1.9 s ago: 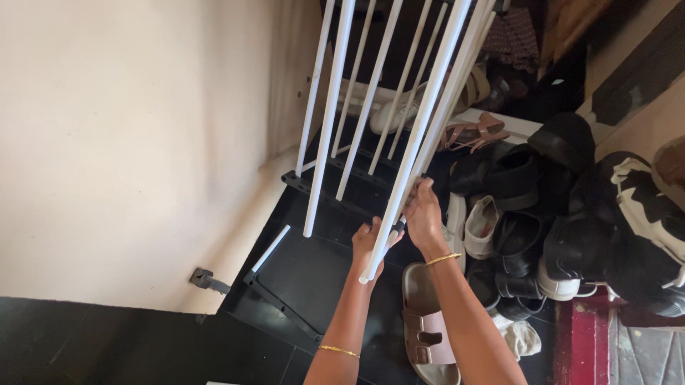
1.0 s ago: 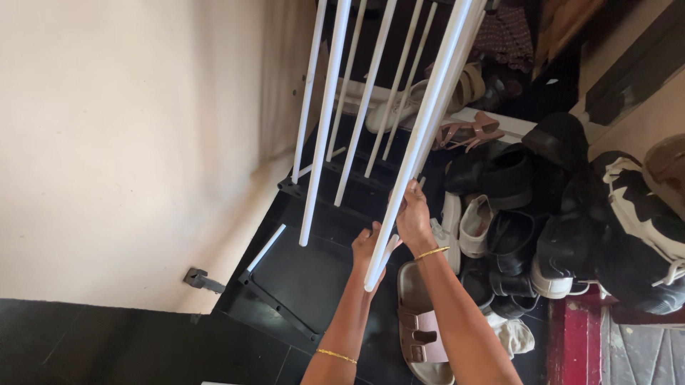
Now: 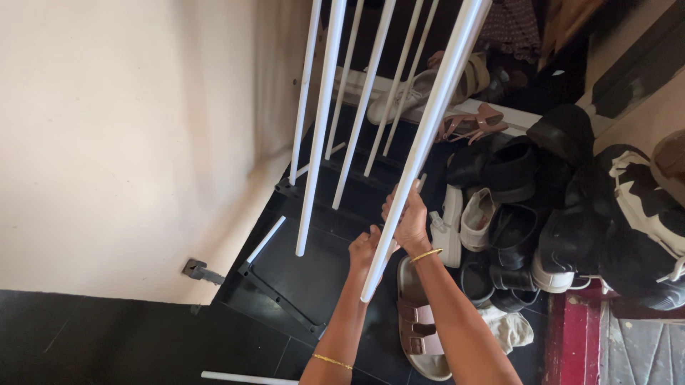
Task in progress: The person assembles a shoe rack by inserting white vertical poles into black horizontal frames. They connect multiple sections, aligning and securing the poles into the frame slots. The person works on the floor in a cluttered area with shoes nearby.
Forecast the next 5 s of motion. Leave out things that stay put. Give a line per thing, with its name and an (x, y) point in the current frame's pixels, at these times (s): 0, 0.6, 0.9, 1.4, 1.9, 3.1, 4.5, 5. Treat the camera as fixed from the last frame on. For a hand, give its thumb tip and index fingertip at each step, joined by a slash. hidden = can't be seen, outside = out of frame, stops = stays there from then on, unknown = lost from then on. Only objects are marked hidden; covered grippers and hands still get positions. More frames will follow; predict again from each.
shoe rack with white poles and black frames: (367, 98) (367, 101) (362, 100) (361, 118) (358, 131) (360, 161) (360, 147) (358, 152)
black plastic end frame with short poles: (278, 298) (278, 298) (278, 298) (278, 298) (278, 298) (278, 298) (297, 306) (300, 302)
left hand: (374, 225)/(378, 240) (374, 231)/(378, 240) (373, 232)/(382, 245) (367, 248)/(383, 253) (360, 264)/(365, 269) (347, 299)/(356, 302) (337, 322)/(323, 322) (345, 325)/(329, 304)
right hand: (413, 182)/(400, 203) (397, 192)/(385, 194) (392, 191)/(393, 208) (412, 170)/(402, 162) (400, 174)/(397, 188) (386, 226)/(393, 238) (351, 324)/(356, 314) (352, 323)/(355, 315)

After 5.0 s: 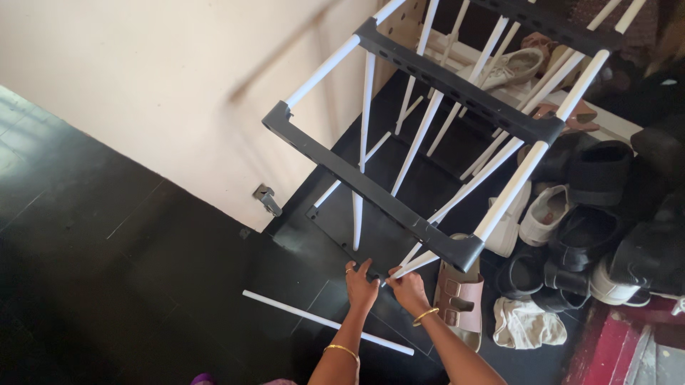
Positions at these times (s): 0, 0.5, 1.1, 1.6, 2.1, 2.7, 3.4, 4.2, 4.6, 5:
shoe rack with white poles and black frames: (430, 118) (429, 115) (425, 126) (424, 125) (420, 123) (423, 113) (415, 141) (425, 130) (428, 131) (419, 121)
black plastic end frame with short poles: (344, 247) (345, 243) (349, 247) (351, 245) (352, 245) (357, 249) (362, 288) stops
left hand: (379, 280)/(367, 257) (382, 283)/(371, 262) (380, 280)/(371, 268) (385, 283)/(384, 270) (386, 280)/(385, 267) (351, 228)/(342, 224) (471, 228)/(447, 232) (481, 224)/(459, 223) (462, 229)/(455, 211) (357, 269)/(354, 269)
right hand: (386, 279)/(390, 273) (389, 277)/(388, 272) (389, 278)/(390, 274) (391, 280)/(391, 274) (389, 278)/(391, 271) (391, 278)/(394, 270) (399, 273)/(409, 269) (398, 263)/(400, 257) (398, 264)/(402, 255) (417, 275)/(417, 271)

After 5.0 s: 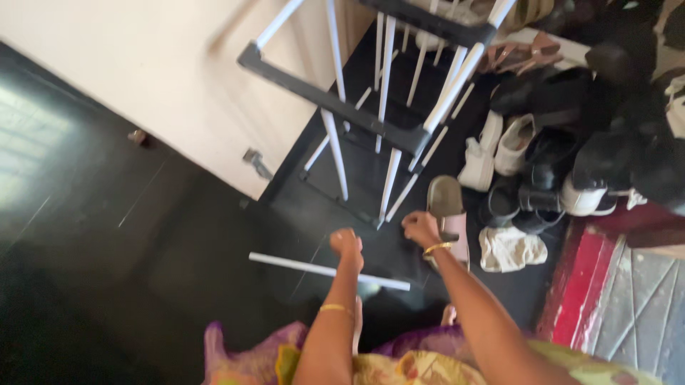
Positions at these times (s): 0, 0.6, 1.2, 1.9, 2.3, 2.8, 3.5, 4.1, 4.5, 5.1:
shoe rack with white poles and black frames: (385, 86) (391, 80) (388, 84) (399, 80) (396, 74) (397, 72) (397, 73) (398, 68) stops
black plastic end frame with short poles: (338, 200) (341, 212) (349, 211) (339, 188) (329, 178) (333, 178) (330, 177) (334, 173) (330, 172) (330, 166)
left hand: (348, 227)/(345, 228) (374, 226)/(362, 233) (383, 234)/(372, 233) (369, 200)/(365, 209) (357, 188)/(358, 196) (361, 189)/(359, 197) (356, 186)/(356, 191) (355, 184)/(356, 188) (358, 180)/(354, 193) (362, 176)/(360, 179)
right hand: (403, 226)/(402, 223) (389, 221)/(396, 220) (388, 217)/(388, 221) (383, 191)/(379, 193) (384, 184)/(379, 187) (384, 188)/(380, 190) (385, 180)/(380, 183) stops

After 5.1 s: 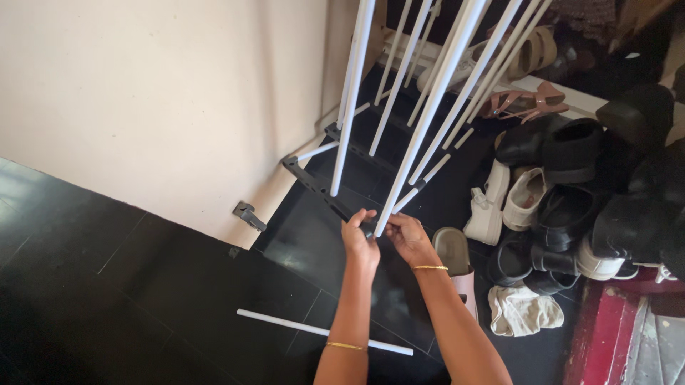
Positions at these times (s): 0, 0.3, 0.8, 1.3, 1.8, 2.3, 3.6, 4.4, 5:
shoe rack with white poles and black frames: (412, 86) (414, 85) (417, 86) (419, 89) (420, 90) (424, 79) (435, 72) (431, 71) (437, 61)
black plastic end frame with short poles: (329, 197) (324, 200) (323, 196) (332, 199) (333, 190) (338, 190) (351, 203) stops
left hand: (363, 211)/(361, 214) (358, 209)/(357, 213) (363, 207)/(362, 215) (370, 205)/(374, 218) (353, 205)/(378, 211) (339, 203)/(371, 202) (327, 195)/(347, 190) (330, 194)/(344, 190) (335, 192)/(350, 187)
right hand: (388, 216)/(383, 216) (385, 218)/(379, 218) (386, 217)/(381, 223) (386, 222)/(383, 217) (384, 221)/(381, 212) (387, 222)/(386, 214) (355, 172)/(349, 178) (356, 173)/(350, 179) (360, 179)/(357, 184)

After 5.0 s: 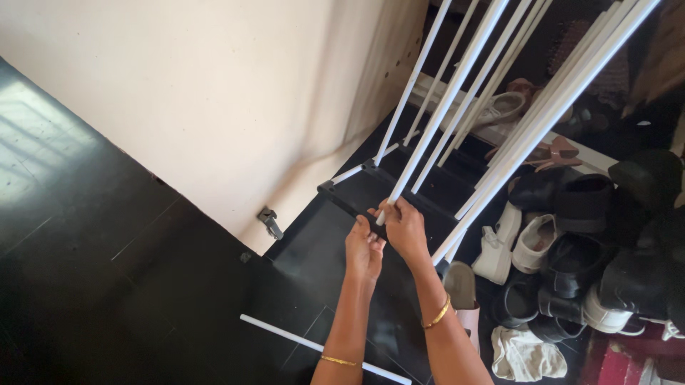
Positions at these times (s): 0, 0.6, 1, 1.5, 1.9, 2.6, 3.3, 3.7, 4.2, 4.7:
shoe rack with white poles and black frames: (471, 109) (487, 118) (509, 114) (524, 125) (534, 119) (531, 106) (536, 96) (539, 94) (540, 90) (536, 88)
black plastic end frame with short poles: (378, 225) (421, 244) (447, 250) (498, 268) (545, 259) (565, 214) (614, 199) (619, 203) (621, 202) (614, 200)
left hand: (360, 214)/(374, 212) (336, 209)/(364, 210) (365, 211)/(381, 212) (396, 212)/(394, 206) (422, 212)/(424, 192) (425, 194)/(433, 188) (443, 194)/(440, 181) (438, 191)/(441, 184) (437, 183)/(443, 182) (435, 179)/(441, 184)
right hand: (389, 204)/(385, 208) (416, 222)/(431, 243) (446, 225)/(459, 246) (501, 241)/(515, 251) (546, 225)/(557, 246) (420, 218)/(432, 199) (446, 190)/(444, 184) (447, 188)/(447, 185) (449, 190)/(447, 187) (447, 188)/(442, 183)

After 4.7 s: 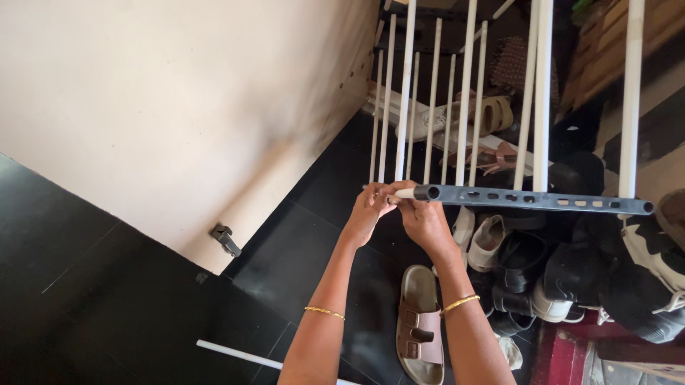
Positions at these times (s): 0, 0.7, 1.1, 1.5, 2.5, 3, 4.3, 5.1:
shoe rack with white poles and black frames: (467, 102) (464, 102) (467, 101) (463, 97) (472, 96) (476, 92) (462, 95) (464, 88)
black plastic end frame with short poles: (537, 200) (536, 202) (539, 200) (534, 188) (556, 162) (576, 163) (512, 161) (494, 157)
left hand: (386, 188)/(393, 192) (387, 191)/(389, 184) (386, 188)/(388, 178) (377, 183)/(390, 184) (385, 178)/(397, 182) (390, 173)/(400, 180) (365, 173)/(384, 178) (313, 329)/(314, 306)
right hand: (395, 196)/(390, 192) (394, 199)/(388, 194) (393, 197)/(388, 193) (396, 194)/(389, 190) (412, 192)/(400, 180) (413, 177)/(409, 171) (410, 200)/(412, 185) (441, 195)/(441, 178)

